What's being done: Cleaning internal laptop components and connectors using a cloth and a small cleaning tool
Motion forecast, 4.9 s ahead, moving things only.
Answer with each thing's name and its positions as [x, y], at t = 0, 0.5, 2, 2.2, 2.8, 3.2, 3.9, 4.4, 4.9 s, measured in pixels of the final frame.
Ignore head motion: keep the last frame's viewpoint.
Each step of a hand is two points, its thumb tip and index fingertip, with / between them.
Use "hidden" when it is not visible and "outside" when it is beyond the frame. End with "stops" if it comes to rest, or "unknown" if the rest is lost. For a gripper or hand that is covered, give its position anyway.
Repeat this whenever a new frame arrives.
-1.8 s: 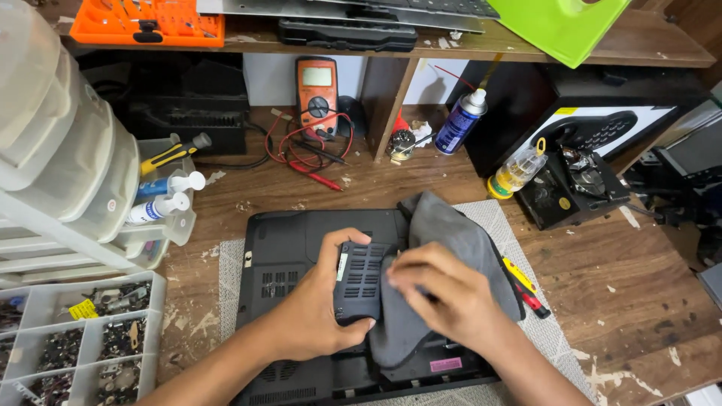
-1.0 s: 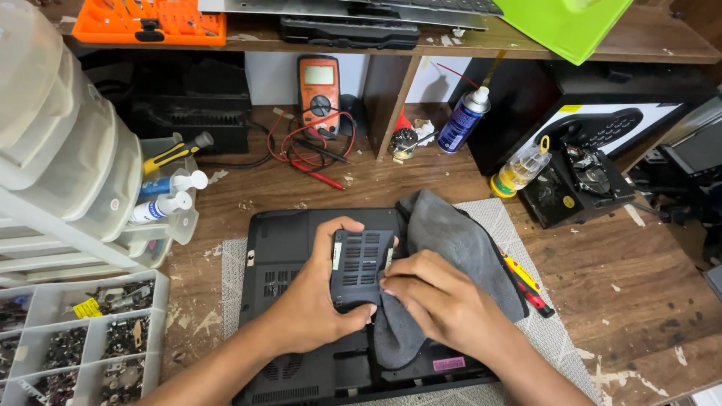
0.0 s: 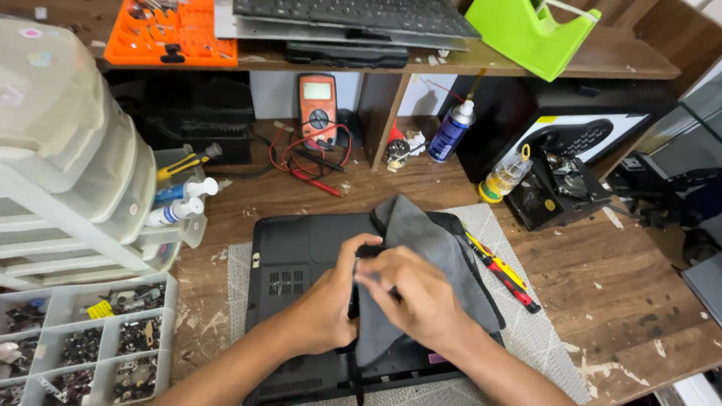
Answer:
black vented laptop cover panel: [363, 257] [356, 287] [359, 272] [357, 272] [360, 289] [361, 281] [360, 273] [357, 279] [361, 269]
gray cleaning cloth: [426, 248] [419, 242] [418, 250] [426, 239] [431, 249] [420, 241] [417, 236] [427, 248] [428, 250]
left hand: [367, 318]/[380, 243] [374, 316]/[380, 236] [377, 309]/[364, 235] [373, 308]/[364, 237] [375, 316]/[379, 243] [378, 313]/[377, 240] [377, 312]/[367, 239] [381, 315]/[372, 240] [374, 307]/[365, 236]
right hand: [359, 282]/[385, 291] [368, 263]/[401, 285] [387, 256]/[417, 274] [374, 279]/[408, 292] [365, 278]/[400, 301] [378, 264]/[420, 295] [388, 256]/[419, 294] [364, 280]/[397, 302] [371, 304]/[389, 306]

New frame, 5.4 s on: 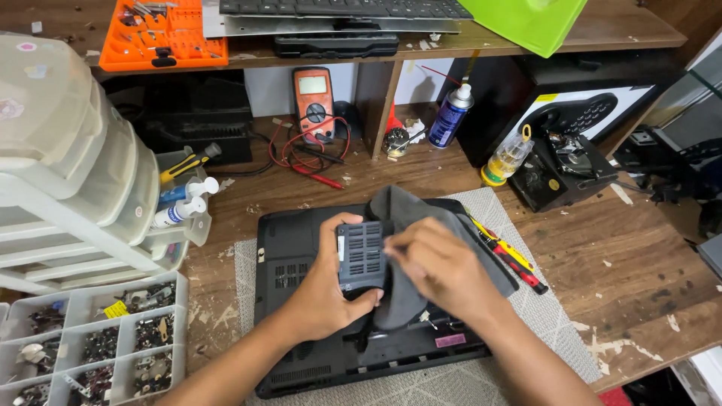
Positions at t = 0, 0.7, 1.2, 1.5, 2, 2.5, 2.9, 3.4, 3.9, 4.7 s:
black vented laptop cover panel: [361, 255] [362, 245] [369, 244] [362, 254] [361, 258] [358, 255] [363, 261] [370, 268] stops
gray cleaning cloth: [415, 226] [410, 242] [413, 242] [420, 245] [437, 225] [438, 231] [434, 223] stops
left hand: [381, 293]/[361, 223] [382, 281]/[340, 189] [370, 284]/[356, 219] [381, 297]/[359, 216] [386, 301]/[360, 226] [383, 298]/[345, 225] [387, 305]/[358, 231] [391, 311]/[371, 235] [393, 313]/[380, 228] [390, 310]/[379, 218]
right hand: [388, 254]/[419, 277] [400, 250]/[400, 234] [403, 242]/[401, 231] [402, 249]/[395, 237] [397, 265]/[388, 249] [406, 287]/[387, 277] [402, 263]/[390, 252] [405, 259]/[394, 250] stops

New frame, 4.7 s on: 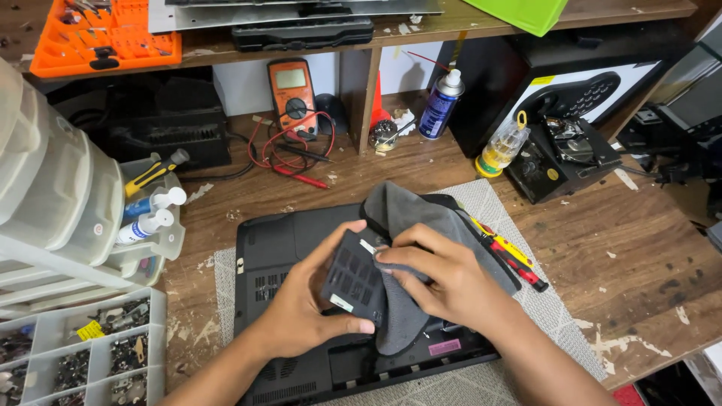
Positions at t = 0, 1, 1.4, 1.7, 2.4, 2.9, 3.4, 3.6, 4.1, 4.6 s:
black vented laptop cover panel: [355, 277] [337, 264] [351, 260] [371, 265] [374, 302] [366, 280] [365, 287] [357, 273] [348, 269] [351, 270]
gray cleaning cloth: [423, 222] [421, 240] [416, 240] [413, 238] [405, 251] [406, 251] [406, 231] [404, 252] [410, 230] [417, 246]
left hand: [374, 326]/[362, 223] [366, 310]/[332, 229] [376, 317]/[347, 208] [384, 333]/[367, 219] [385, 350]/[387, 241] [382, 329]/[377, 228] [383, 333]/[378, 227] [374, 321]/[366, 224] [371, 318]/[352, 228] [375, 321]/[359, 230]
right hand: [391, 270]/[381, 259] [383, 301]/[368, 293] [379, 299]/[365, 293] [388, 293]/[378, 288] [393, 259]/[382, 249] [387, 259]/[380, 245] [387, 273]/[383, 260] [388, 263]/[379, 249] [382, 281]/[372, 270] [374, 308]/[364, 300]

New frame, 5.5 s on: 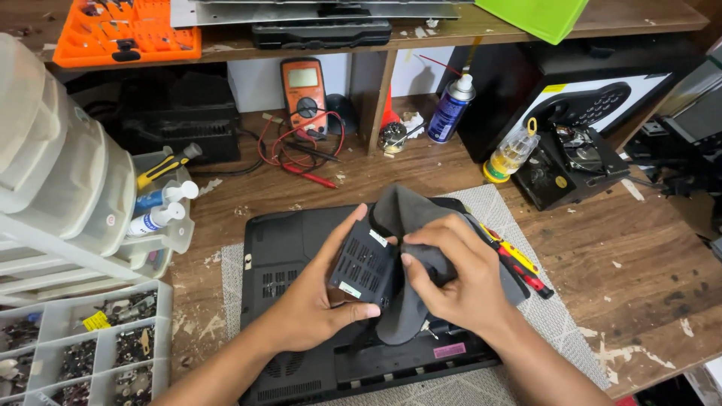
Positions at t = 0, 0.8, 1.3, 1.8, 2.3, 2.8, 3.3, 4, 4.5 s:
black vented laptop cover panel: [363, 262] [362, 240] [366, 238] [374, 254] [372, 266] [416, 260] [444, 235] [422, 225] [427, 230]
gray cleaning cloth: [423, 254] [426, 253] [426, 236] [435, 236] [549, 203] [574, 208] stops
small yellow cleaning brush: [489, 232] [489, 232] [489, 232] [489, 232] [489, 232] [489, 232] [494, 231] [506, 227] [477, 230]
left hand: [380, 309]/[363, 208] [365, 277]/[350, 206] [371, 284]/[367, 211] [365, 271]/[370, 217] [358, 260]/[365, 245] [415, 254]/[415, 254] [435, 231]/[444, 226] [426, 233]/[427, 212] [435, 241]/[436, 217]
right hand: [407, 254]/[410, 242] [426, 253]/[433, 242] [390, 271]/[388, 264] [448, 222]/[446, 215] [634, 149]/[649, 145] [505, 202]/[506, 194] [484, 217]/[481, 218] [492, 227]/[491, 224] [466, 233]/[472, 237]

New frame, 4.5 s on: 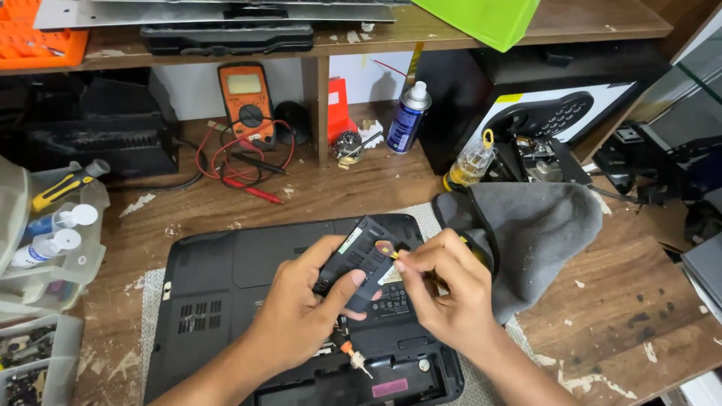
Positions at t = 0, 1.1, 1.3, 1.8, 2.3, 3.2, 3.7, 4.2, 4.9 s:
black vented laptop cover panel: [360, 259] [361, 261] [362, 264] [370, 270] [371, 266] [375, 266] [374, 263] [373, 263] [363, 262]
small yellow cleaning brush: [412, 262] [403, 269] [394, 271] [398, 274] [416, 261] [402, 263] [413, 262] [442, 238] [420, 258]
left hand: [365, 273]/[374, 243] [369, 273]/[376, 258] [372, 277]/[382, 260] [378, 288]/[388, 262] [374, 283]/[382, 249] [377, 284]/[389, 252] [375, 279]/[382, 246] [375, 277]/[375, 257] [376, 285]/[375, 253]
right hand: [401, 264]/[408, 268] [397, 271]/[400, 263] [387, 272]/[388, 264] [387, 271]/[396, 279] [416, 264]/[419, 263] [409, 267]/[406, 268] [420, 265]/[418, 264] [452, 244]/[450, 243] [414, 256]/[433, 269]

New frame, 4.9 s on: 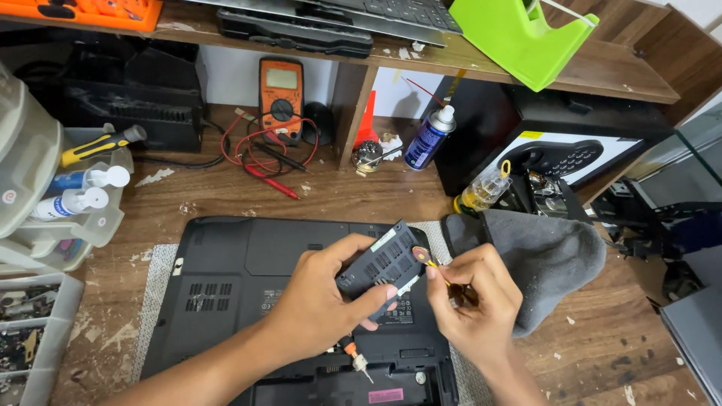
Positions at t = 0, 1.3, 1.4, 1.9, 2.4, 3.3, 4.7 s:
black vented laptop cover panel: [381, 267] [378, 285] [382, 294] [384, 289] [386, 296] [394, 339] [388, 273]
small yellow cleaning brush: [438, 271] [433, 290] [430, 285] [452, 284] [436, 284] [421, 306] [455, 267]
left hand: [393, 291]/[393, 260] [388, 297]/[387, 271] [392, 308]/[393, 288] [386, 289]/[384, 291] [390, 299]/[390, 300] [390, 343]/[367, 341] [388, 287]/[404, 248]
right hand: [432, 268]/[448, 283] [426, 287]/[438, 295] [418, 285]/[431, 294] [440, 277]/[454, 287] [429, 282]/[451, 300] [416, 309]/[435, 316] [454, 268]/[469, 286]

